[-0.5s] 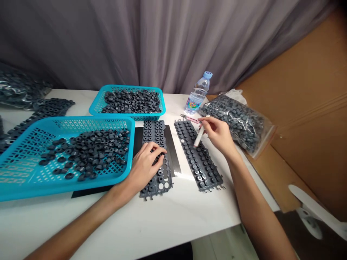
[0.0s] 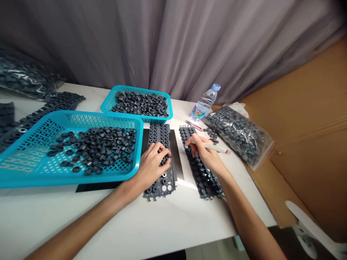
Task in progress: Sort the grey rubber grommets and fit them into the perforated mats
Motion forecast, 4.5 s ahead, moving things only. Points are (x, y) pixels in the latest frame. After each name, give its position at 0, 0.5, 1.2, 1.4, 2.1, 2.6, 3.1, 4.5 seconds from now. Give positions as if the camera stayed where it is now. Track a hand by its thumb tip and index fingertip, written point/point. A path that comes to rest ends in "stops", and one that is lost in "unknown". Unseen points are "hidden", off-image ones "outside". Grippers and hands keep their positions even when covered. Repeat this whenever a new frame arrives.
white pen-shaped tool: (213, 148) (201, 164) (198, 164) (198, 164) (198, 164) (198, 164) (196, 168) (200, 165)
right hand: (193, 136)/(186, 145) (179, 158)/(180, 158) stops

